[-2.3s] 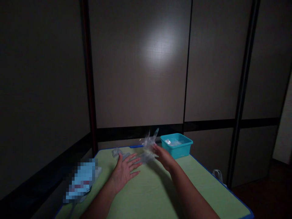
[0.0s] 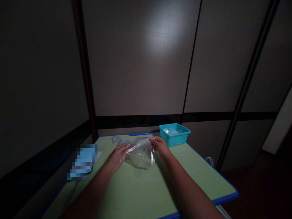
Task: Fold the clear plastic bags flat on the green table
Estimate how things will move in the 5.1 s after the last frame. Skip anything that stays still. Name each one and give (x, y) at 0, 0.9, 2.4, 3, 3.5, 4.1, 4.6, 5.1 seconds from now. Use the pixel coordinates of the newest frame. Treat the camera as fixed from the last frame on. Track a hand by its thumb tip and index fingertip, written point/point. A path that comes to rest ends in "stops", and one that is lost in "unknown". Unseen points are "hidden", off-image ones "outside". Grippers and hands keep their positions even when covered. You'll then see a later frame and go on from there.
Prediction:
clear plastic glove: (141, 153) (143, 160) (140, 162) (139, 164) (137, 168) (135, 173) (133, 179) (135, 182)
left hand: (129, 146)/(130, 146) (133, 149)/(137, 150) (126, 143)/(142, 149) (129, 143)/(135, 148) (124, 142)/(127, 147) (120, 142)/(122, 147) (129, 147)/(129, 146) (139, 160)/(140, 152)
right hand: (150, 139)/(151, 141) (154, 137)/(155, 140) (153, 141)/(152, 144) (153, 146)/(154, 150) (152, 150)/(153, 152) (152, 151)/(153, 152) (147, 148)/(149, 152) (144, 152)/(144, 154)

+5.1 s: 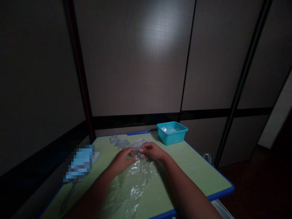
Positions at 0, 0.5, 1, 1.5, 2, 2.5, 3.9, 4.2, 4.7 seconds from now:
clear plastic glove: (132, 181) (131, 179) (131, 177) (136, 174) (137, 174) (137, 176) (134, 182) stops
left hand: (136, 159)/(137, 151) (130, 151)/(128, 154) (126, 147)/(125, 149) (133, 152)/(133, 151) (138, 180)/(140, 155) (136, 185)/(138, 157) (136, 176)/(133, 152) (136, 177)/(133, 152) (135, 164)/(132, 149)
right hand: (141, 151)/(142, 153) (147, 152)/(148, 155) (151, 152)/(152, 153) (153, 147)/(154, 145) (150, 136)/(143, 142) (156, 135)/(148, 140) (131, 165)/(130, 152) (135, 163)/(135, 151) (144, 158)/(148, 145)

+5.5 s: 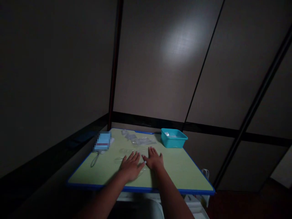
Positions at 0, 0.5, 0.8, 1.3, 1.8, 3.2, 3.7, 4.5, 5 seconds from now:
clear plastic glove: (136, 159) (134, 162) (135, 159) (135, 160) (136, 160) (139, 163) (140, 163) (140, 164) (137, 165)
left hand: (145, 163)/(142, 154) (127, 165)/(123, 154) (145, 164)/(140, 155) (142, 172)/(138, 158) (131, 195)/(138, 174) (132, 167)/(130, 168) (130, 166)/(129, 167) (130, 166)/(131, 158) (143, 197)/(146, 176)
right hand: (145, 156)/(149, 148) (144, 155)/(150, 148) (145, 154)/(149, 148) (147, 153)/(149, 148) (149, 173)/(150, 158) (153, 181)/(150, 180) (137, 193)/(138, 168) (134, 195)/(141, 174) (139, 195)/(140, 175)

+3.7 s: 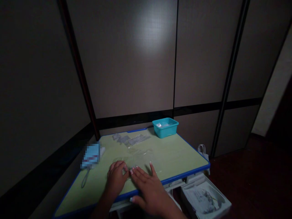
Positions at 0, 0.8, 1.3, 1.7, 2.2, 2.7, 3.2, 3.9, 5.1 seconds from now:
left hand: (127, 170)/(126, 171) (126, 170)/(125, 162) (145, 197)/(144, 175) (130, 201)/(128, 181) (112, 206)/(116, 186) (112, 211)/(119, 197) (122, 201)/(128, 186) (114, 193)/(117, 181) (108, 189)/(111, 186)
right hand: (135, 197)/(133, 171) (135, 199)/(138, 174) (141, 196)/(139, 176) (138, 202)/(140, 174) stops

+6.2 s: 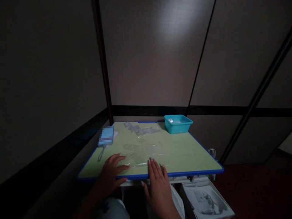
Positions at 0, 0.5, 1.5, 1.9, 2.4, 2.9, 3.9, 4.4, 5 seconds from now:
left hand: (126, 180)/(128, 167) (124, 174)/(128, 171) (125, 158)/(124, 154) (155, 194)/(154, 166) (139, 184)/(139, 166) (147, 183)/(148, 163) (149, 179)/(151, 160) (132, 169)/(135, 155) (139, 134)/(137, 133)
right hand: (146, 182)/(148, 162) (146, 182)/(148, 162) (147, 182)/(148, 162) (149, 180)/(146, 164) (147, 182)/(148, 162) (150, 183)/(148, 163) (149, 181)/(149, 163) (147, 181)/(149, 162) (162, 139)/(163, 138)

